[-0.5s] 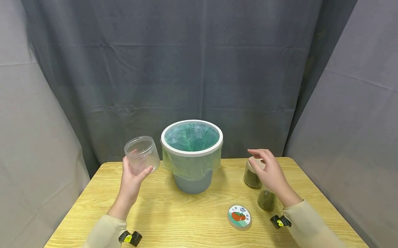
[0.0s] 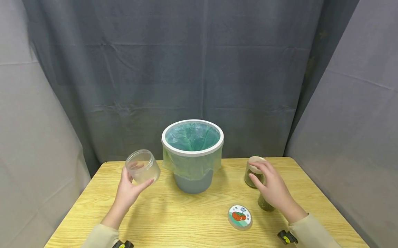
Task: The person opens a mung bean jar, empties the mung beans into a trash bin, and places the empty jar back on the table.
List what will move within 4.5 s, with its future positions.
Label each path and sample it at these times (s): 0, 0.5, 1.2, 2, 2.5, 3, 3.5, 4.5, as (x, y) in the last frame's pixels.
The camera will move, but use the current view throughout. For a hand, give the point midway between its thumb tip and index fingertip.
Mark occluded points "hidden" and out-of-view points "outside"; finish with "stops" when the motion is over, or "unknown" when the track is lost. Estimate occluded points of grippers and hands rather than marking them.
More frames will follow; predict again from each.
clear open plastic jar: (143, 167) (148, 184) (149, 193) (148, 194) (147, 189) (141, 183) stops
left hand: (152, 169) (156, 185) (157, 193) (156, 194) (154, 190) (149, 184) stops
right hand: (254, 168) (251, 177) (247, 183) (248, 185) (248, 186) (247, 187) stops

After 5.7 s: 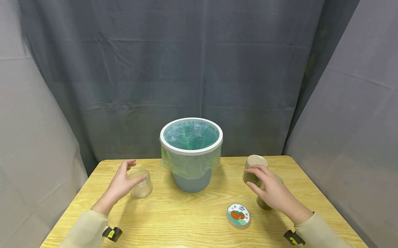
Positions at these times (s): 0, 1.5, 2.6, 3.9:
left hand: (147, 166) (169, 177) (168, 183) (168, 185)
right hand: (250, 176) (255, 163) (256, 162) (259, 160)

